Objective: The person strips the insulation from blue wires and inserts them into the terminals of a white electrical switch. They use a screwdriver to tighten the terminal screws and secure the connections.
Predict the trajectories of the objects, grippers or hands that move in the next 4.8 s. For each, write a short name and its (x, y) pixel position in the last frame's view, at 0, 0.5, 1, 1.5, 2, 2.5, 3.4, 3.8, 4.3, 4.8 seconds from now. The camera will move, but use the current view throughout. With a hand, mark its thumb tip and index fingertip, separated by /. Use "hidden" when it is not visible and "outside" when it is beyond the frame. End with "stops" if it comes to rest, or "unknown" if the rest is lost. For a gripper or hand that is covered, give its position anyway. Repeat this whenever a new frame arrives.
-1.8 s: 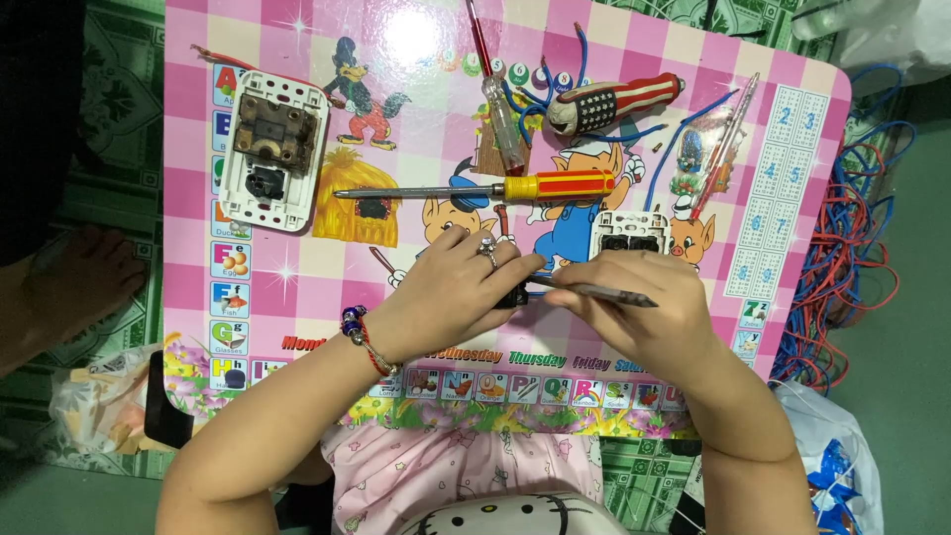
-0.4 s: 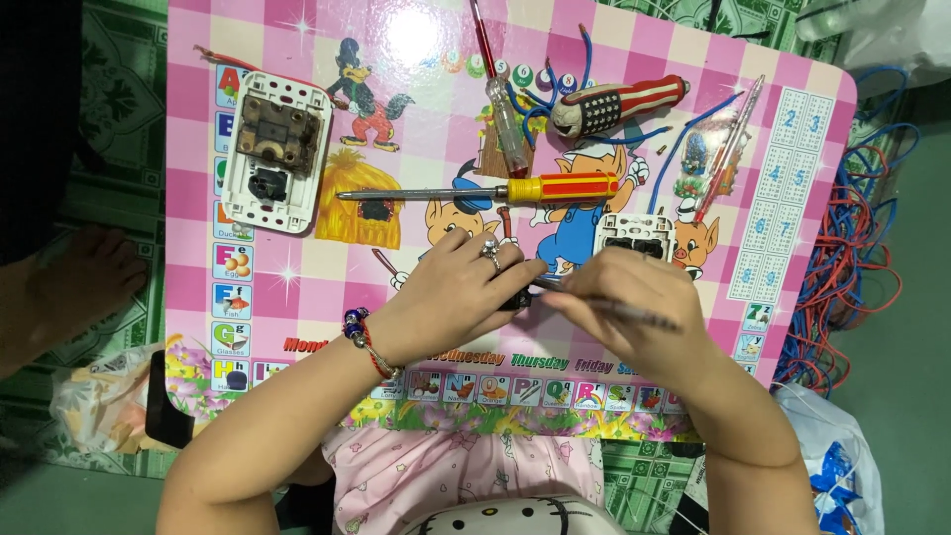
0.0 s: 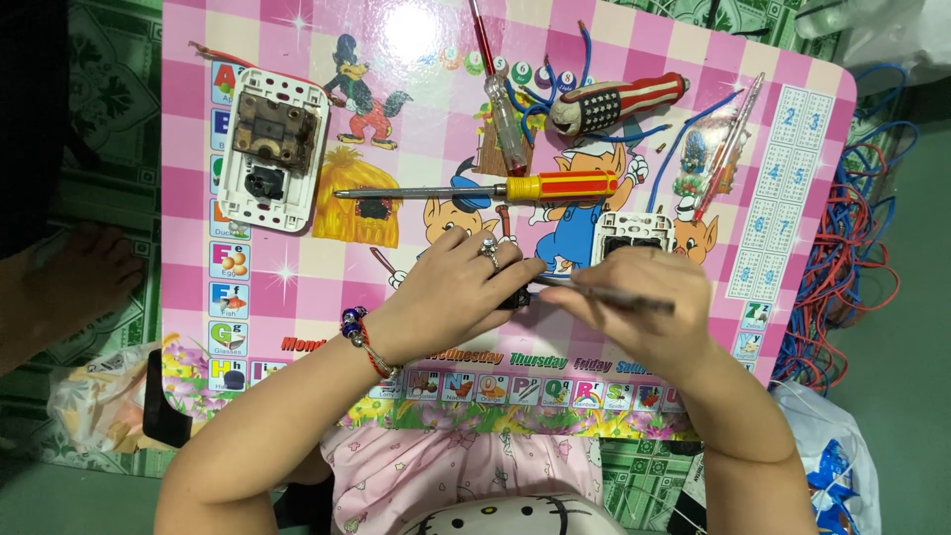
metal screwdriver shaft: (606, 296) (598, 295) (600, 294) (594, 304) (577, 314) (703, 362) (586, 334) (590, 330) (581, 337) (761, 364)
right hand: (557, 286)/(576, 282) (549, 291)/(558, 282) (553, 292)/(556, 283) (554, 304)/(552, 291) (540, 298)/(541, 298) (615, 353)/(626, 345) (552, 321)/(544, 324) (558, 325)/(540, 320) (547, 336)/(542, 336) (691, 356)/(694, 358)

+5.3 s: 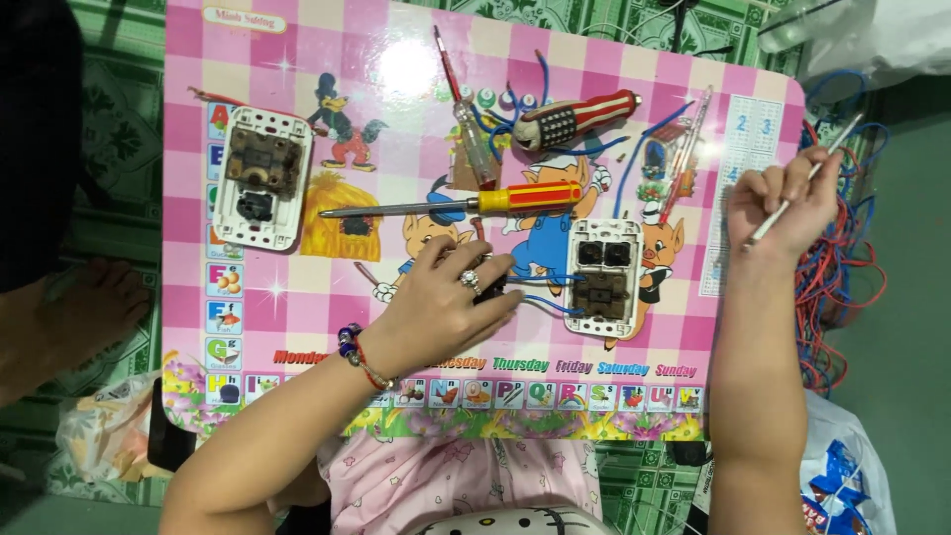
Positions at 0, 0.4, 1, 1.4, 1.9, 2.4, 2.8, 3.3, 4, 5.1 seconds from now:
metal screwdriver shaft: (804, 180) (780, 179) (627, 224) (602, 269) (739, 214) (737, 234) (723, 213) (714, 144) (725, 175) (778, 183)
black circuit breaker: (483, 282) (489, 278) (492, 298) (489, 307) (421, 321) stops
white switch plate with two black modules: (603, 276) (603, 276) (597, 279) (586, 286) (562, 300) (562, 300) (562, 300) (545, 290) (551, 276) (520, 363)
left hand: (507, 305)/(513, 288) (508, 294)/(499, 287) (523, 313)/(523, 295) (514, 318)/(509, 302) (586, 440)/(580, 432) (591, 451)/(591, 455) (587, 417)/(621, 396) (562, 349)/(583, 316) (561, 337)/(590, 305) (450, 407)/(449, 397)
right hand: (845, 156)/(824, 152) (826, 149)/(802, 151) (596, 286)/(641, 268) (573, 298)/(611, 298) (773, 177)/(740, 203) (757, 172)/(763, 176) (764, 161)/(736, 165) (759, 163)/(740, 151) (691, 213)/(725, 151) (829, 196)/(785, 147)

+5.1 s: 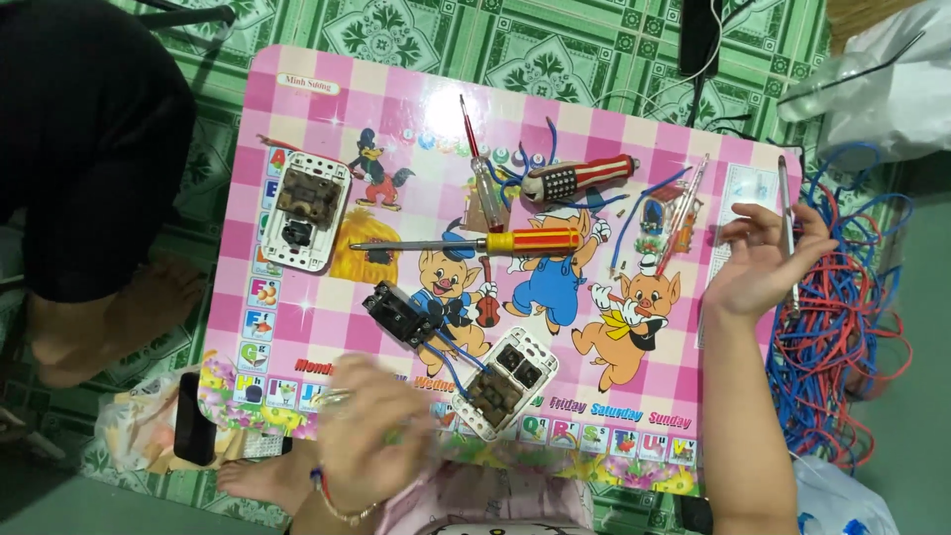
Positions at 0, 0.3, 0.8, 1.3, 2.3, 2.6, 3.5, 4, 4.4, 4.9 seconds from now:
metal screwdriver shaft: (788, 238) (780, 229) (779, 235) (771, 237) (754, 233) (755, 236) (754, 230) (674, 230) (662, 222) (662, 222)
black circuit breaker: (398, 315) (398, 315) (401, 301) (418, 303) stops
white switch plate with two black modules: (505, 383) (507, 374) (514, 355) (528, 346) stops
American flag screwdriver handle: (578, 177) (578, 177) (578, 177) (578, 177) (377, 159) (382, 171) stops
short blue wire: hidden hidden hidden hidden hidden hidden (369, 301) (454, 312) (486, 309) (541, 343)
left hand: (439, 416)/(436, 406) (521, 425)/(518, 366) (532, 396)/(523, 349) (499, 449)/(425, 419) (374, 178)/(345, 160) (484, 176)/(487, 153) (401, 270)/(403, 256) (435, 285)/(435, 280) (463, 310)/(463, 304) (502, 351)/(500, 325)
right hand: (837, 253)/(796, 204) (837, 249)/(787, 206) (834, 249)/(782, 211) (828, 251)/(773, 214) (807, 250)/(748, 225) (806, 250)/(746, 224) (729, 229)/(740, 214) (699, 250)/(673, 245) (672, 270)/(653, 262) (582, 326)/(568, 321)

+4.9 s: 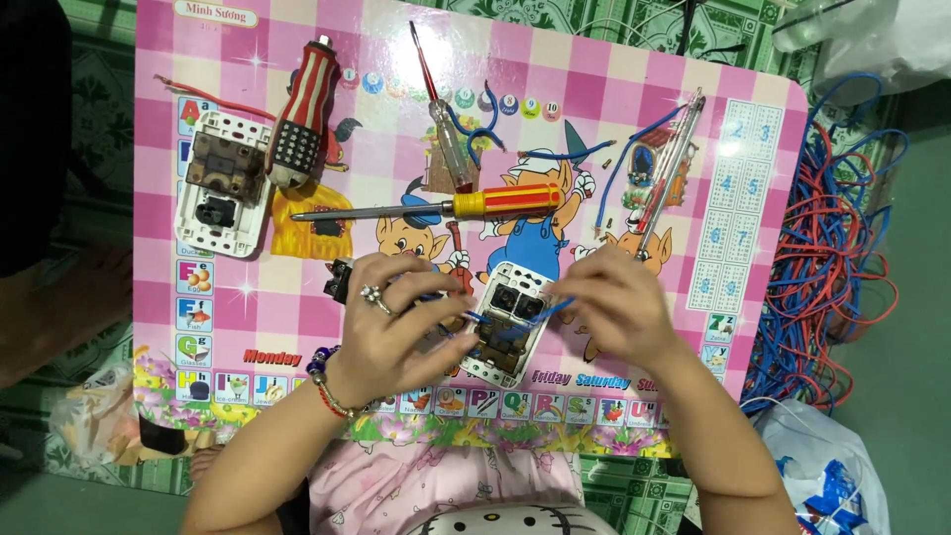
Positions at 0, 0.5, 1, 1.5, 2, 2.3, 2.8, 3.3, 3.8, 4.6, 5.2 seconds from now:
white switch plate with two black modules: (508, 322) (508, 322) (508, 322) (507, 324) (507, 324) (507, 324) (514, 324) (516, 325) (509, 341) stops
short blue wire: (523, 321) (538, 271) (535, 275) (526, 289) (535, 294) (535, 301) (540, 284) (535, 308) (541, 339) (552, 334) (530, 349)
left hand: (478, 337)/(473, 305) (262, 345)/(343, 280) (350, 324)/(397, 284) (478, 304)/(485, 299) (482, 302)/(494, 295) (478, 300)/(506, 297) (506, 284)/(519, 280) (507, 294)/(517, 295) (512, 313)/(522, 311) (512, 350)/(527, 295) (515, 311)/(503, 321)
right hand: (569, 297)/(553, 290) (572, 265)/(563, 253) (564, 279)/(553, 267) (566, 289)/(555, 280) (575, 288)/(564, 281) (566, 288)/(556, 284) (576, 275)/(566, 274) (563, 307)/(555, 304) (559, 343)/(547, 350) (579, 351)/(581, 370) (549, 370)/(544, 378)

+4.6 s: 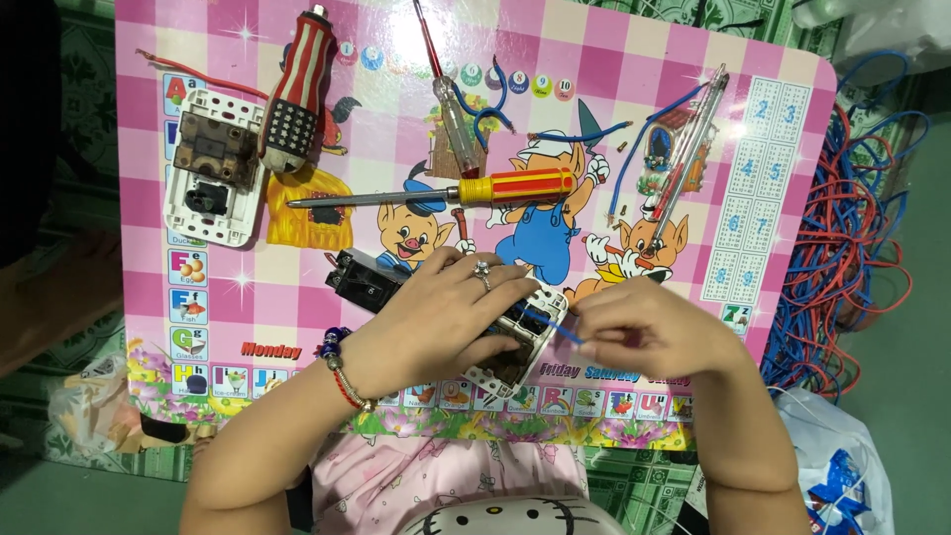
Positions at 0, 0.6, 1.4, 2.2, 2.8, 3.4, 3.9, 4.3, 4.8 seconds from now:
white switch plate with two black modules: (517, 336) (513, 333) (512, 328) (523, 285) stops
short blue wire: (556, 325) (534, 342) (538, 306) (545, 262) (562, 267) (549, 282) (542, 276) (539, 273) (533, 270)
left hand: (514, 342)/(531, 285) (519, 303)/(506, 313) (520, 297)/(504, 295) (523, 296)/(521, 238) (525, 332)/(556, 251) (541, 329)/(548, 240) (501, 283)/(522, 257) (501, 263)/(519, 259) (501, 262)/(515, 258)
right hand: (584, 343)/(586, 363) (554, 364)/(548, 372) (567, 314)/(559, 315) (568, 282)/(559, 285) (571, 268)/(564, 266) (566, 281)/(570, 268) (563, 284)/(562, 274) (564, 268)/(550, 266) (561, 263)/(549, 262)

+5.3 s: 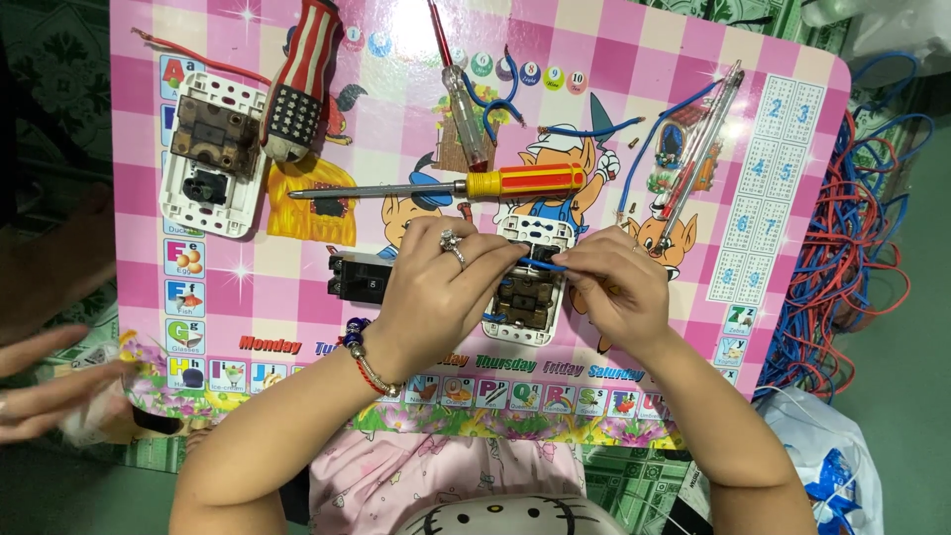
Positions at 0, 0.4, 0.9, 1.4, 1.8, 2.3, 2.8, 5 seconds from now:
white switch plate with two black modules: (529, 281) (528, 280) (528, 281) (531, 280) (530, 283) (507, 302) (495, 312) (492, 308)
short blue wire: (542, 265) (543, 267) (539, 269) (541, 264) (544, 261) (519, 295) (508, 298) (509, 291)
left hand: (507, 254)/(524, 250) (509, 256)/(524, 253) (507, 253)/(521, 250) (513, 249)/(524, 251) (521, 254)/(525, 251) (514, 280)/(533, 236) (587, 191)/(579, 198) outside
right hand: (565, 262)/(555, 261) (567, 256)/(555, 259) (568, 252)/(551, 258) (562, 250)/(552, 251) (562, 251)/(552, 250) (525, 289)/(523, 279) (526, 298)/(516, 293) (535, 303)/(524, 295)

